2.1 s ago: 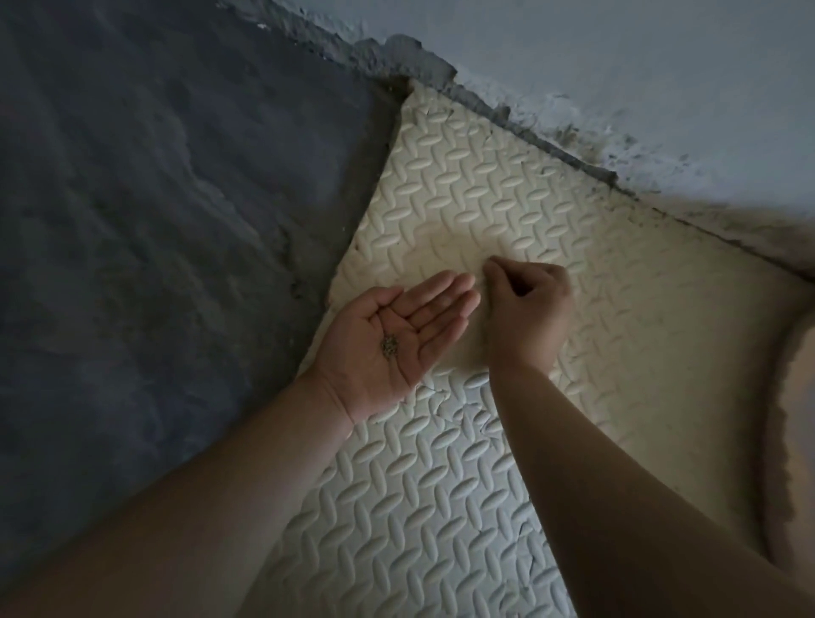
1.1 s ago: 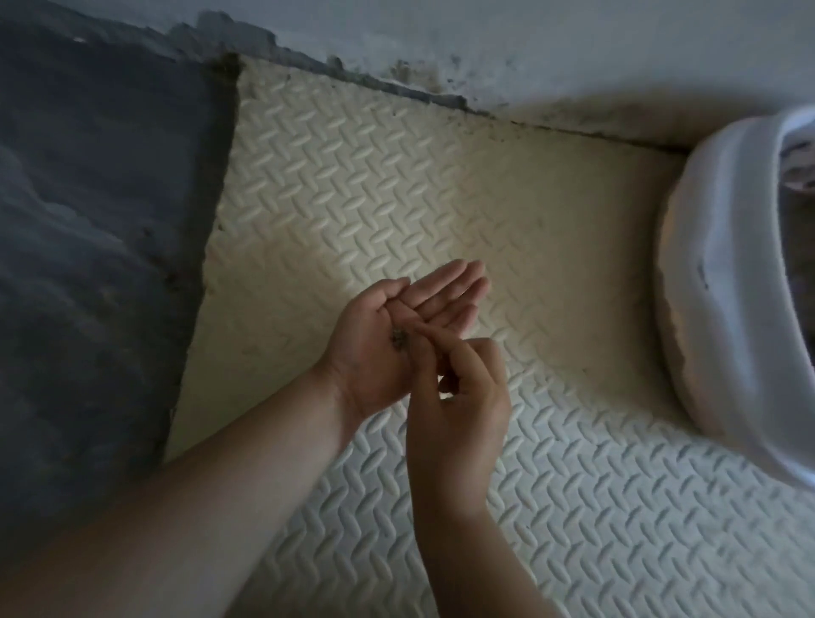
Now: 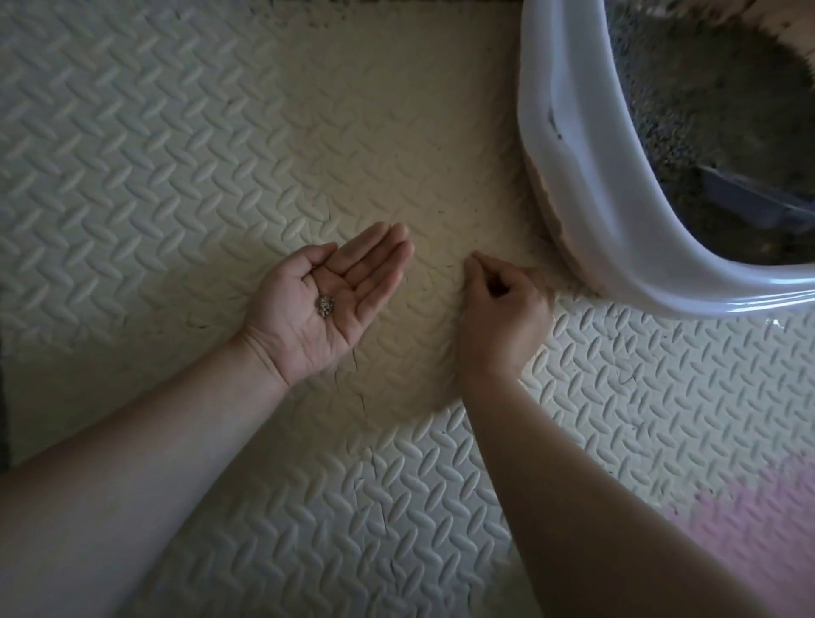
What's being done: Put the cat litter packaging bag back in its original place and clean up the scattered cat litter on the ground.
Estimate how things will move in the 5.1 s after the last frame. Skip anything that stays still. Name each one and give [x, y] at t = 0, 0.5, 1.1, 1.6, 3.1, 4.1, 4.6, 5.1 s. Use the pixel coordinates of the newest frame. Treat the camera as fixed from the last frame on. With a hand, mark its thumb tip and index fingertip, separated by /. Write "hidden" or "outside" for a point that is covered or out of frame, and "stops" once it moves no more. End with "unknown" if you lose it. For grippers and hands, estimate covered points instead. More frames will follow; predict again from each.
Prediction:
small clump of gray cat litter granules: [325, 306] [313, 314] [338, 327] [321, 336] [207, 210] hidden hidden hidden
left hand: [349, 258]/[409, 252] [338, 267]/[397, 259] [360, 268]/[415, 251] [343, 277]/[399, 265] [204, 140]/[258, 61] unknown
right hand: [476, 255]/[478, 249] [450, 321]/[452, 317] [364, 308]/[371, 309] [479, 348]/[495, 326] outside/[176, 22] unknown

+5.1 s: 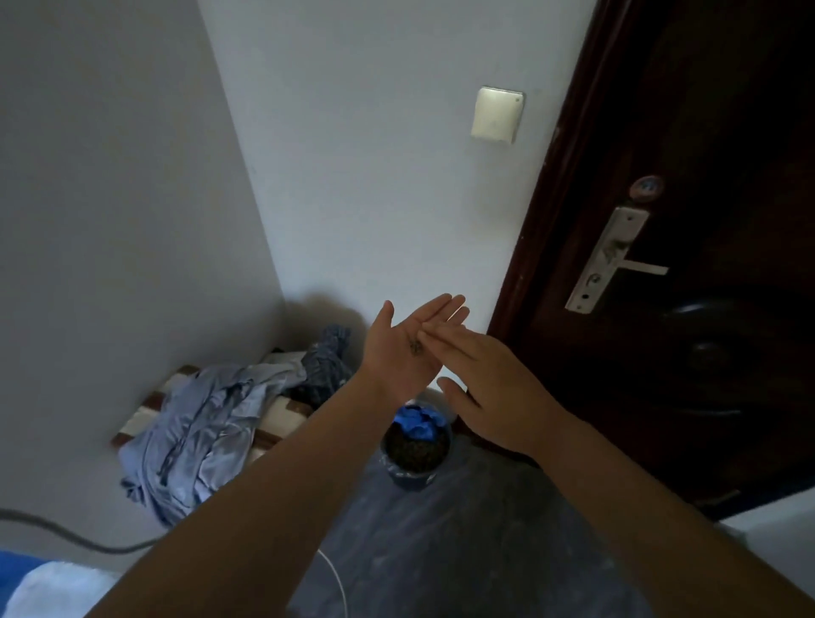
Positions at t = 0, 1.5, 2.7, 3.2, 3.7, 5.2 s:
left hand: [391, 301]/[453, 306] [386, 264]/[419, 270] [383, 273]/[418, 280] [386, 277]/[418, 284] [386, 280]/[417, 287] [385, 283]/[416, 291]
right hand: [436, 378]/[422, 333] [420, 291]/[404, 285] [418, 298]/[402, 287] [421, 315]/[402, 305] [434, 316]/[418, 303] [431, 331]/[414, 312]

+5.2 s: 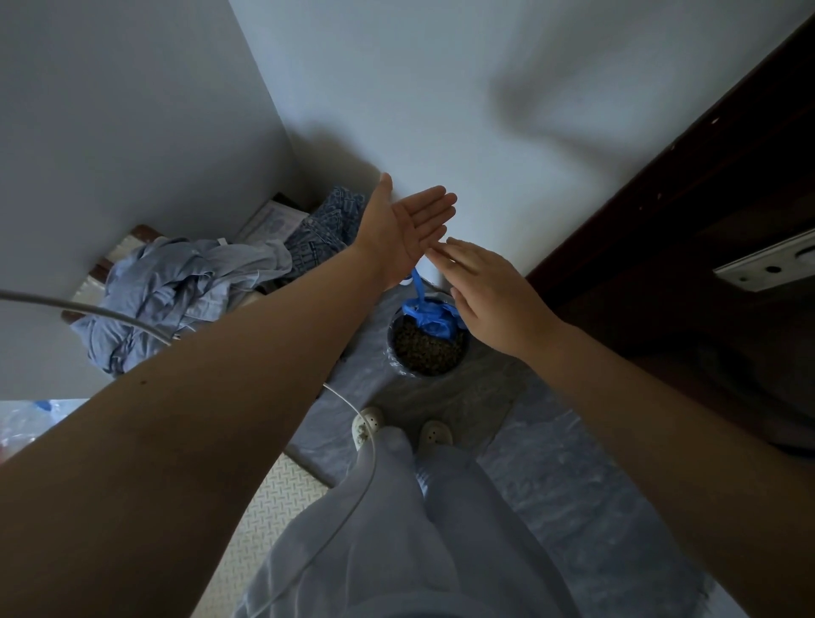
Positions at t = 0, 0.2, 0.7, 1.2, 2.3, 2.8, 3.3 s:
left hand: [391, 179]/[449, 200] [395, 177]/[453, 200] [408, 177]/[463, 200] [412, 181]/[462, 202] [434, 210]/[463, 220] [430, 213]/[463, 221] [443, 220]/[466, 222]
right hand: [454, 288]/[434, 248] [443, 276]/[420, 242] [459, 286]/[437, 246] [466, 289]/[447, 248] [452, 297]/[442, 237] [453, 298]/[438, 240] [476, 265]/[480, 232]

